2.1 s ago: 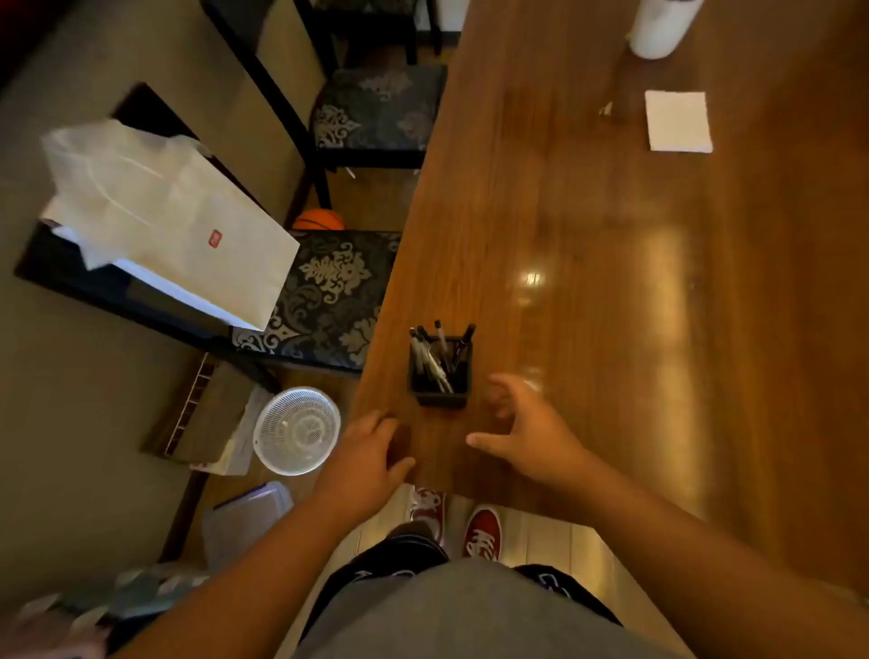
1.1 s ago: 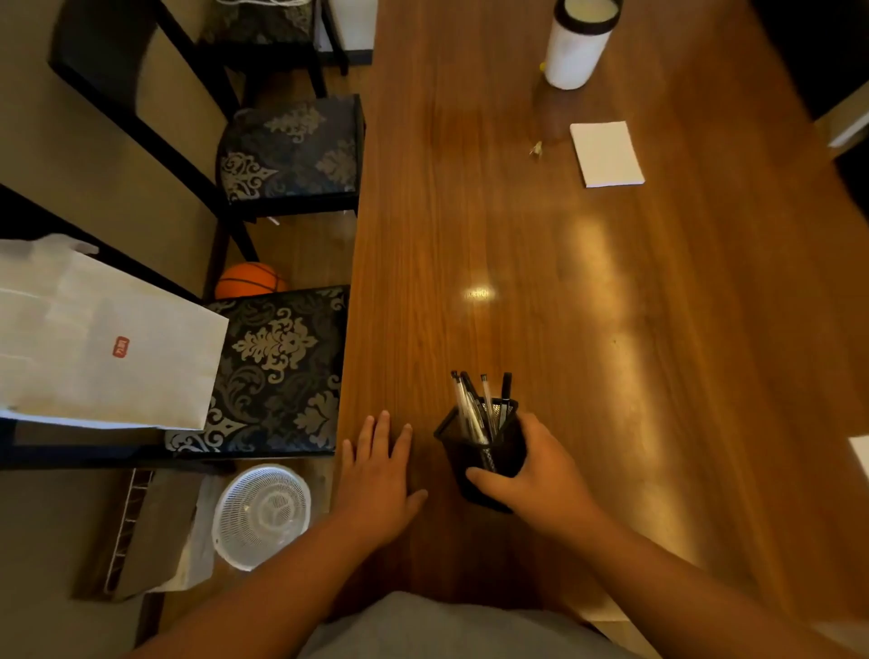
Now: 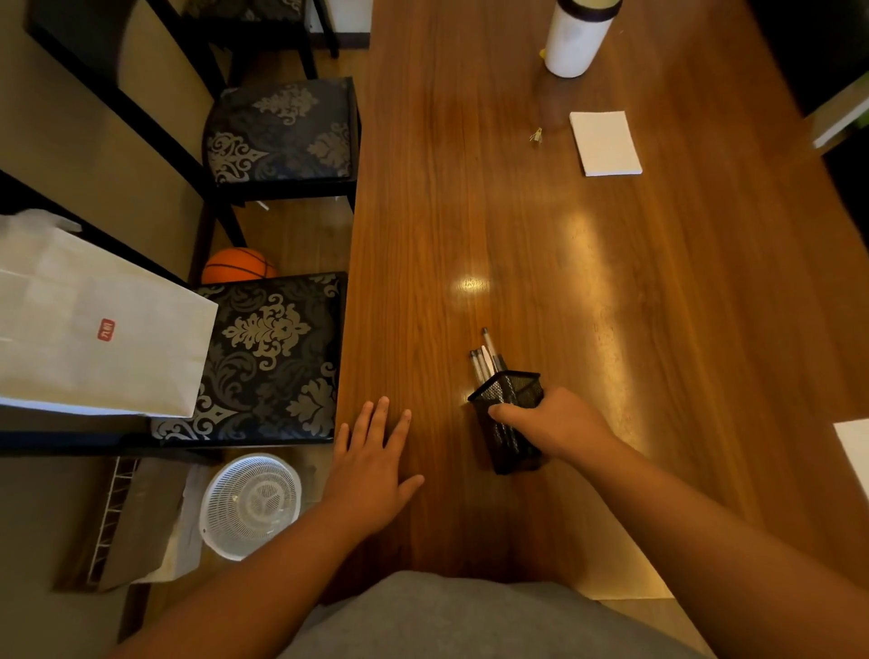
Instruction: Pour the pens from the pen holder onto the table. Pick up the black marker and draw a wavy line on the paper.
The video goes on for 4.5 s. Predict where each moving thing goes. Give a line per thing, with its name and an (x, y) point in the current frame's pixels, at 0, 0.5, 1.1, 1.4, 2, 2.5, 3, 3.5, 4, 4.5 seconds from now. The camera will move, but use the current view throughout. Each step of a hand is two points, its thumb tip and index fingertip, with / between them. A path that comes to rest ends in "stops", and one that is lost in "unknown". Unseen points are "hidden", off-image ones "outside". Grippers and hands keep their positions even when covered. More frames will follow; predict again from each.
black mesh pen holder: (511, 423) (531, 423) (561, 436) (578, 461) (455, 485) (420, 466) (403, 472) stops
slim black marker: hidden hidden hidden (545, 378) (561, 382) (561, 382) (561, 382) (559, 383) (661, 450) (859, 528)
clear gel pen with black cap: (494, 357) (500, 338) stops
left hand: (425, 470)/(404, 404) (424, 470)/(403, 405) (423, 471)/(402, 408) (418, 487)/(396, 426) (397, 558)/(382, 504) (383, 575)/(376, 529) (520, 553)/(510, 546) (596, 507)/(586, 460) (634, 478)/(606, 473) (823, 541)/(799, 535)
right hand: (490, 408)/(514, 413) (503, 409)/(547, 412) (533, 439)/(580, 413) (546, 461)/(594, 431) (460, 550)/(456, 465) (417, 518)/(416, 445) (555, 424)/(562, 427) (550, 356)/(567, 371) (669, 427)/(671, 444) (867, 507)/(851, 522)

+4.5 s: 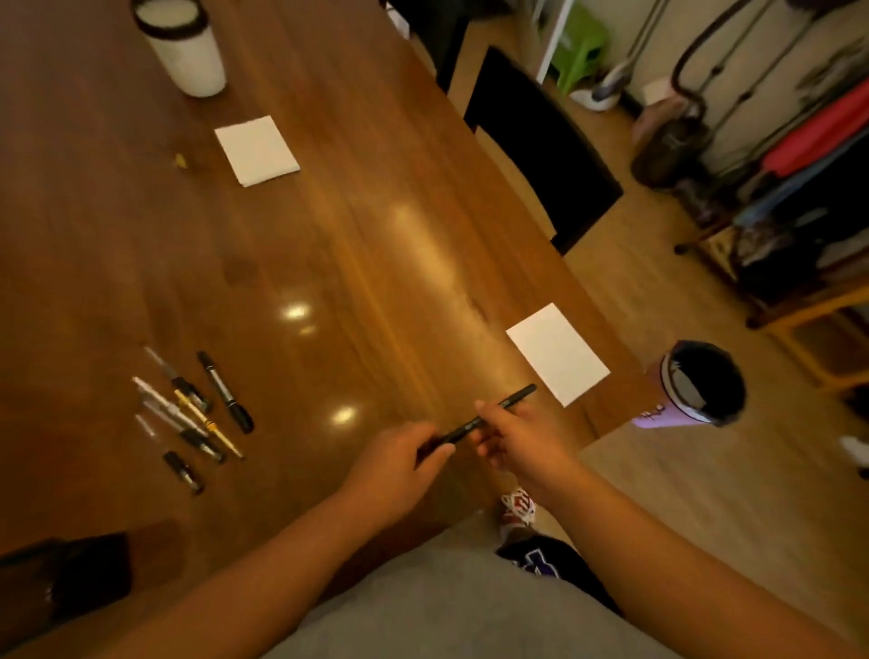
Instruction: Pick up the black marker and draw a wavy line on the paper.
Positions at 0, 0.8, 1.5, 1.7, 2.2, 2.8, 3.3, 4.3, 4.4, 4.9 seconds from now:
slim black marker: (478, 421) (602, 331) (589, 306) (569, 321) (560, 309) (547, 304) (556, 303) (563, 299) (565, 297) (580, 296)
left hand: (454, 447)/(445, 449) (600, 354)/(586, 356) (554, 369)/(547, 377) (573, 380)/(557, 378) (566, 366)/(550, 371) (564, 365)/(550, 369) (565, 362)/(551, 366) (568, 359)/(553, 359) (569, 360)/(554, 361) (574, 355)/(557, 360)
right hand: (475, 402)/(470, 419) (587, 324)/(592, 341) (571, 299)/(566, 314) (555, 315)/(551, 325) (531, 317)/(537, 315) (521, 315)/(526, 315) (530, 314)/(534, 314) (536, 308)/(544, 309) (539, 305)/(547, 306) (551, 304)/(555, 304)

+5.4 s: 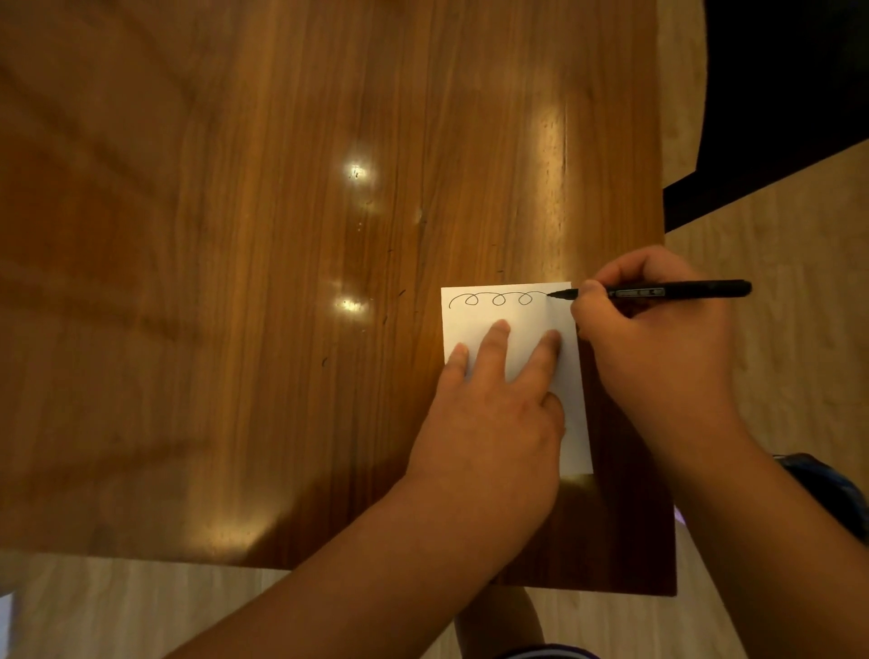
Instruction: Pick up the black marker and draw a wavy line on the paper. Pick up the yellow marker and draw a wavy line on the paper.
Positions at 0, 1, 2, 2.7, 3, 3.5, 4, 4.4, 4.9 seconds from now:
slim black marker: (649, 291) (756, 294) hidden outside (536, 257) (532, 177) (523, 174) (496, 190) (496, 190)
left hand: (561, 424)/(546, 392) (559, 431)/(533, 422) outside/(668, 572) (674, 568)/outside (392, 355)/(389, 340) (289, 393)/(261, 270) (292, 393)/(271, 284) (229, 452)/(232, 404) outside
right hand: (582, 280)/(588, 282) (672, 267)/(672, 272) unknown

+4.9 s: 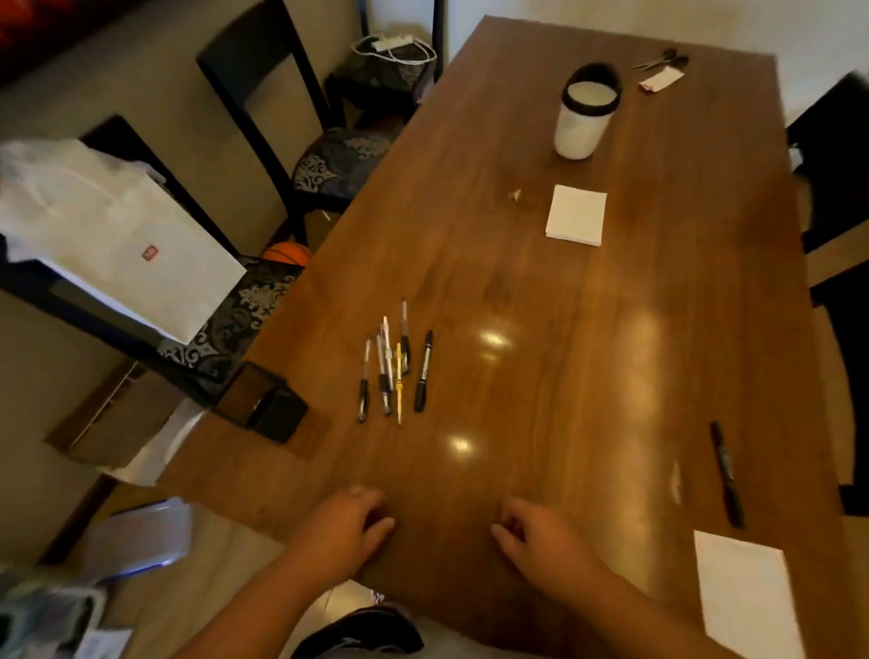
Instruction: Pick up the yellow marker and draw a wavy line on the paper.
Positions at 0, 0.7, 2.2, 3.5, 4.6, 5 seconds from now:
yellow marker pen: (399, 383) (398, 376) (726, 591) (779, 573) (777, 578) (772, 569)
left hand: (395, 518)/(393, 504) (348, 480)/(364, 444) (502, 544)/(504, 520) outside/(752, 621) outside/(760, 623) outside/(772, 626)
right hand: (489, 528)/(503, 534) (396, 392)/(401, 396) (785, 543)/(731, 594) (754, 573)/(762, 565) (752, 577)/(757, 569) (749, 572)/(754, 563)

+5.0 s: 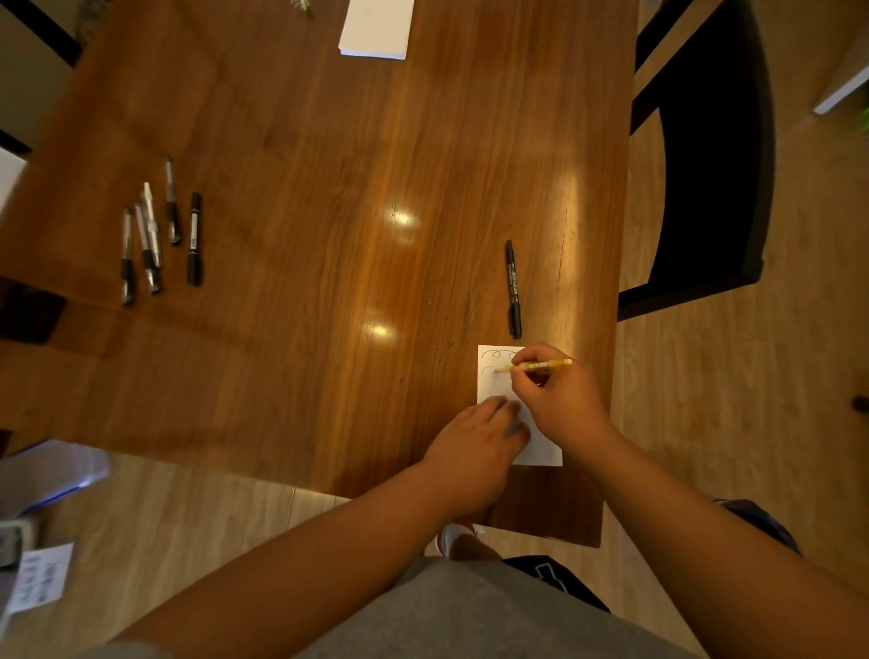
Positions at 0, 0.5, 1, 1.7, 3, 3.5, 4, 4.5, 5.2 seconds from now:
yellow marker pen: (534, 365) (553, 370) (550, 368) (567, 371) (577, 372) (590, 374) (599, 372) (646, 378) (590, 313)
left hand: (506, 457)/(532, 414) (513, 459)/(534, 419) (516, 459)/(542, 419) (529, 459)/(549, 420) (540, 461)/(558, 421) (541, 457)/(556, 410) (542, 454)/(555, 412) (543, 452)/(553, 410) (482, 348)/(470, 284)
right hand: (510, 371)/(511, 363) (529, 374)/(528, 366) (527, 372)/(528, 363) (543, 375)/(544, 368) (553, 374)/(554, 368) (565, 376)/(566, 373) (573, 373)/(573, 374) (635, 353)/(623, 358) (608, 247)/(591, 293)

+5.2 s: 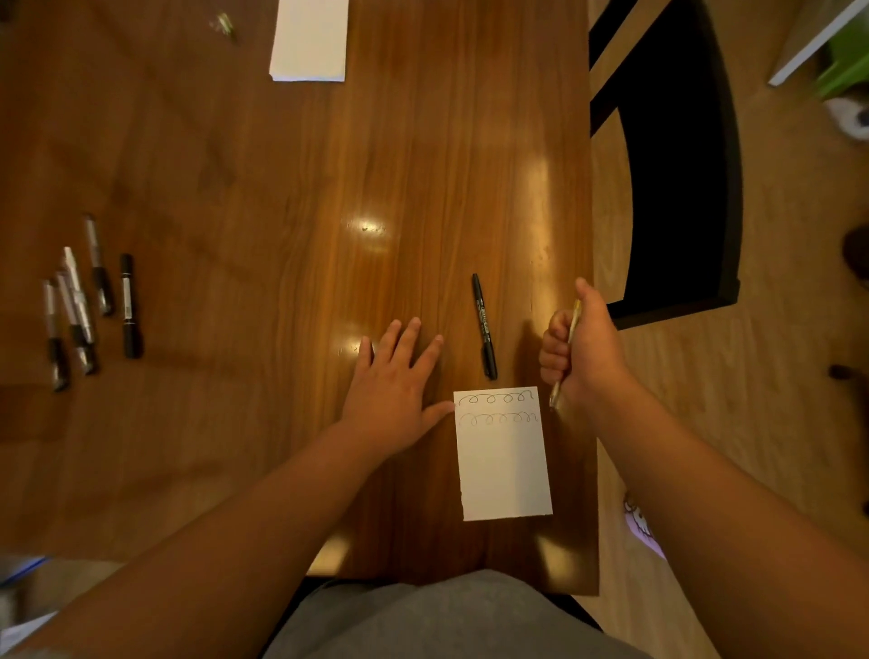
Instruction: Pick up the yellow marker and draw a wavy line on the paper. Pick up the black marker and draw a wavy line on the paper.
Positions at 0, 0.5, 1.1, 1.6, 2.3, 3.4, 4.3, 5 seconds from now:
yellow marker pen: (566, 353) (526, 307) (523, 322) stops
thick black marker with white label: (129, 306) (129, 306) (129, 306) (129, 306) (129, 306) (129, 297) (164, 455) (362, 494)
left hand: (457, 398)/(437, 328) (456, 397)/(437, 329) (455, 398)/(436, 330) (405, 452)/(396, 436) (202, 539)/(205, 531) (90, 457)/(89, 392) (71, 496)/(100, 466) (318, 523)/(311, 496)
right hand: (579, 282)/(565, 336) (512, 286)/(512, 299) (506, 291)/(514, 298) (526, 419)/(533, 422) (356, 509)/(365, 519) (118, 309)/(138, 307) (137, 468)/(142, 466) (333, 483)/(330, 498)

